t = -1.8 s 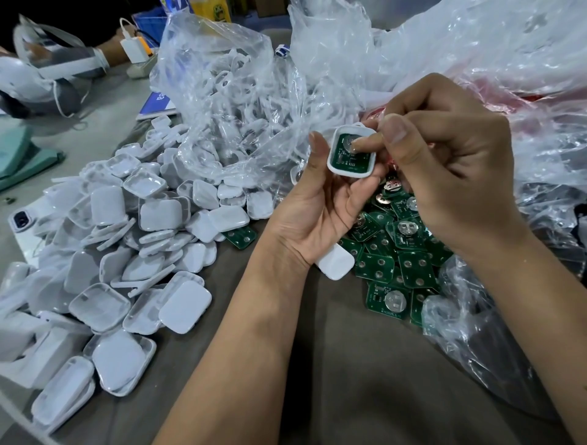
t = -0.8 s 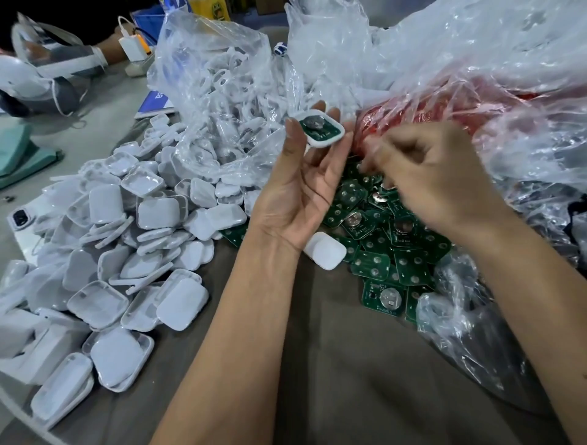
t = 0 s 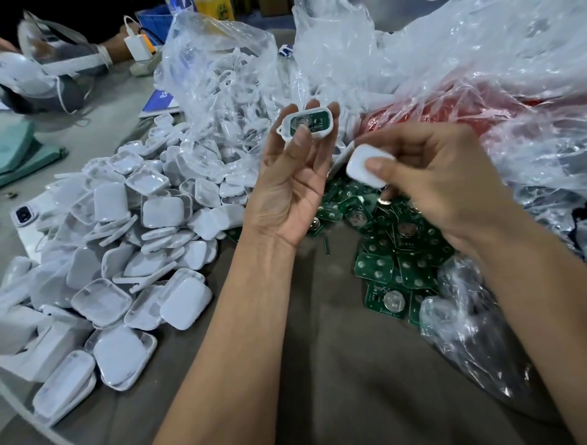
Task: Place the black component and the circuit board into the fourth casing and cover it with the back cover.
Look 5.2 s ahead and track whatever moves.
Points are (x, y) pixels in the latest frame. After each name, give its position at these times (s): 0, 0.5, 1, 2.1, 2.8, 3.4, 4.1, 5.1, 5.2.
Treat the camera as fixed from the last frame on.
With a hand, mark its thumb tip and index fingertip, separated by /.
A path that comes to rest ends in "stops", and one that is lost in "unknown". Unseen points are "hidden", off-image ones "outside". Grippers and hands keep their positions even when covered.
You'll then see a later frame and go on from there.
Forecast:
white plastic casing with loop: (306, 125) (350, 141) (368, 149) (375, 148) (359, 149) (375, 144) (369, 142) (372, 146) (371, 147)
green circuit board with coin battery: (309, 123) (353, 141) (369, 150) (376, 150) (360, 149) (375, 145) (369, 143) (371, 148) (369, 149)
white plastic back cover: (370, 166) (437, 143) (407, 174) (409, 165) (401, 198) stops
left hand: (328, 136)/(312, 111) (369, 166)/(352, 120) (381, 175)/(373, 122) (362, 153)/(359, 144) (348, 152)/(345, 146) (355, 150)/(366, 130) (370, 151)/(383, 139) (368, 155)/(381, 146) (367, 156)/(380, 146)
right hand: (369, 170)/(362, 145) (428, 130)/(418, 128) (377, 142)/(369, 160) (377, 143)/(382, 154) (396, 126)/(394, 157) (381, 143)/(384, 125) (373, 135)/(378, 124) (367, 141)/(373, 124) (367, 142)/(374, 126)

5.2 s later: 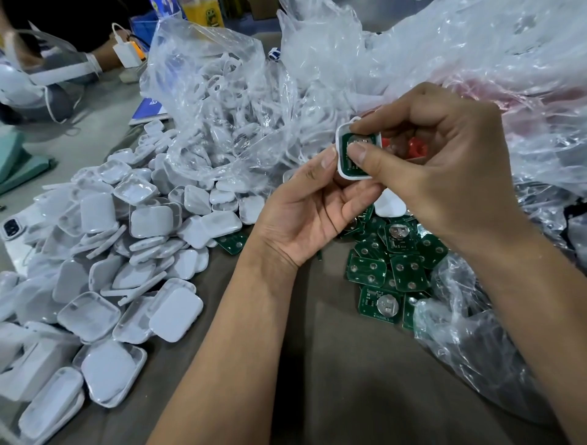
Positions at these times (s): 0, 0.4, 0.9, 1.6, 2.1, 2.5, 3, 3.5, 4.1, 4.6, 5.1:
white plastic casing with loop: (358, 150) (359, 151) (356, 150) (303, 126) (329, 142) (334, 146) (331, 142) (346, 145) (361, 153) stops
green circuit board with coin battery: (357, 152) (358, 154) (356, 152) (303, 126) (331, 142) (337, 146) (335, 141) (350, 145) (360, 157) (362, 153) (364, 149)
white plastic back cover: (390, 203) (390, 203) (390, 203) (383, 189) (379, 182) (414, 143) (398, 119) (383, 114) (371, 137) (367, 142) (388, 124)
left hand: (353, 160)/(368, 149) (350, 157)/(368, 151) (357, 166)/(369, 145) (308, 137)/(321, 114) (342, 166)/(324, 121) (346, 178)/(328, 125) (345, 170)/(325, 120) (353, 175)/(342, 128) (372, 178)/(350, 146) (377, 177)/(352, 145) (373, 180)/(352, 144)
right hand: (354, 145)/(361, 129) (354, 147)/(358, 130) (351, 155)/(377, 111) (352, 178)/(367, 184) (351, 199)/(370, 174) (414, 103)/(408, 148) (402, 116)/(384, 98) (396, 131)/(381, 96) (385, 135)/(381, 112) (382, 136)/(377, 114) (404, 128)/(396, 108)

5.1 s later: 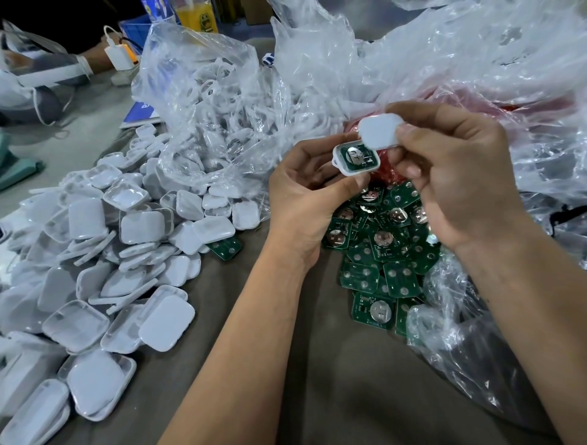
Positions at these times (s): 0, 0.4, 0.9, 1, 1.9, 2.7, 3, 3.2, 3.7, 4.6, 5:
white plastic casing with loop: (355, 158) (351, 154) (346, 154) (347, 155) (348, 155) (341, 149) (343, 150) (352, 156) (359, 158) (366, 170) (364, 171)
green circuit board with coin battery: (357, 156) (353, 152) (348, 152) (348, 153) (349, 154) (343, 147) (345, 149) (354, 155) hidden hidden hidden
white plastic back cover: (381, 131) (389, 177) (381, 186) (381, 187) (380, 186) (407, 143) (392, 124) (378, 131) (360, 152) (366, 166) (365, 168)
left hand: (366, 186)/(345, 151) (357, 183)/(342, 147) (357, 177)/(338, 143) (358, 179)/(338, 144) (357, 181)/(339, 146) (351, 174)/(333, 139) (353, 177)/(333, 139) (361, 184)/(341, 148) (371, 184)/(346, 154) (372, 198)/(357, 159) (350, 168)/(352, 159)
right hand: (396, 135)/(388, 116) (403, 139)/(357, 129) (386, 151)/(345, 144) (384, 153)/(343, 147) (385, 152)/(350, 144) (417, 133)/(390, 125) (404, 128)/(395, 107) (394, 128)/(393, 113) (373, 143)/(372, 127) (365, 164)/(377, 159) (357, 169)/(376, 160)

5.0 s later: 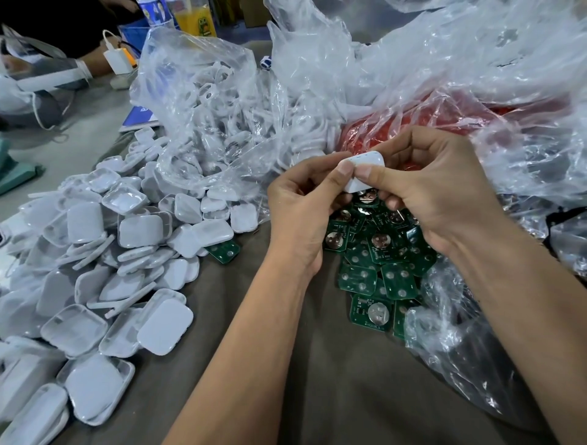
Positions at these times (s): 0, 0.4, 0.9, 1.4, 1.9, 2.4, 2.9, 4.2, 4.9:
white plastic casing with loop: (361, 173) (357, 171) (360, 167) (354, 172) (352, 176) (348, 177) (346, 182) (356, 165) (350, 173)
white plastic back cover: (362, 171) (357, 169) (360, 164) (355, 169) (353, 173) (349, 173) hidden hidden hidden
left hand: (347, 170)/(349, 162) (345, 168)/(346, 163) (358, 178)/(348, 158) (348, 177)/(341, 161) (350, 184)/(341, 166) (344, 184)/(340, 170) (338, 151)/(330, 182) (340, 168)/(343, 172) (332, 175)/(340, 182)
right hand: (354, 172)/(372, 162) (360, 168)/(368, 158) (369, 156)/(376, 159) (362, 168)/(357, 153) (361, 177)/(360, 163) (357, 172)/(354, 164) (349, 168)/(342, 171) (370, 153)/(360, 155) (364, 159)/(353, 164)

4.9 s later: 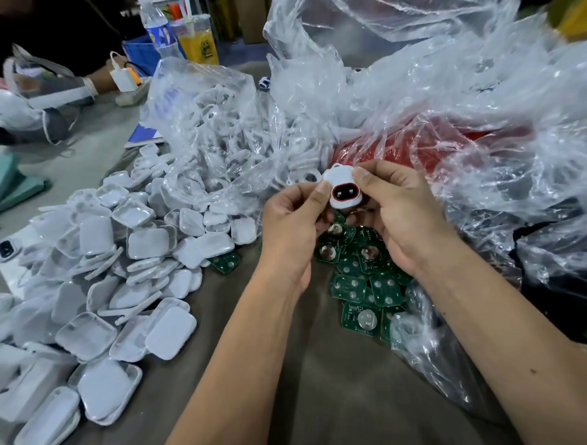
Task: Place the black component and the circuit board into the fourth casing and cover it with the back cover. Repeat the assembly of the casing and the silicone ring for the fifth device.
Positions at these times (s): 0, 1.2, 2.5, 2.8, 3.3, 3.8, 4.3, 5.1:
white plastic casing with loop: hidden hidden hidden hidden (322, 124) (455, 183) (456, 175) (439, 170)
left hand: (326, 189)/(333, 196) (349, 114)/(347, 104) (221, 186)/(245, 174) (223, 172)/(239, 162) (311, 112)/(324, 112) (448, 156)/(452, 168) (447, 166)/(471, 160) (432, 172)/(454, 159)
right hand: (354, 175)/(345, 179) (381, 49)/(384, 39) (287, 184)/(281, 188) (292, 185)/(286, 178) (312, 106)/(334, 105) (528, 279)/(519, 254) (529, 242)/(548, 245) (459, 134)/(442, 133)

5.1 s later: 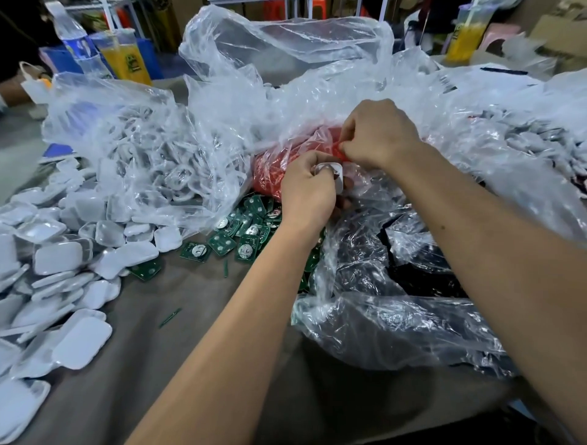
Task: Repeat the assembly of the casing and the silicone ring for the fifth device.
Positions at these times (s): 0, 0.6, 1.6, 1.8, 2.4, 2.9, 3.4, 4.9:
white plastic casing with loop: (331, 176) (336, 163) (346, 158) (346, 158) (336, 154) (309, 151) (292, 154) (213, 198)
small black plastic component: hidden hidden hidden hidden (387, 232) (348, 147) (319, 157) hidden
left hand: (326, 178)/(341, 167) (332, 169)/(342, 147) (340, 168)/(357, 156) (339, 166)/(357, 155) (338, 166)/(352, 154) (339, 141)/(335, 153) (314, 145)/(313, 156) (195, 189)/(205, 168)
right hand: (349, 146)/(337, 145) (394, 133)/(369, 139) (405, 233)/(388, 244) (399, 234)/(393, 246) (379, 230)/(405, 237) (339, 159)/(354, 159) (328, 132)/(332, 138) (261, 201)/(239, 206)

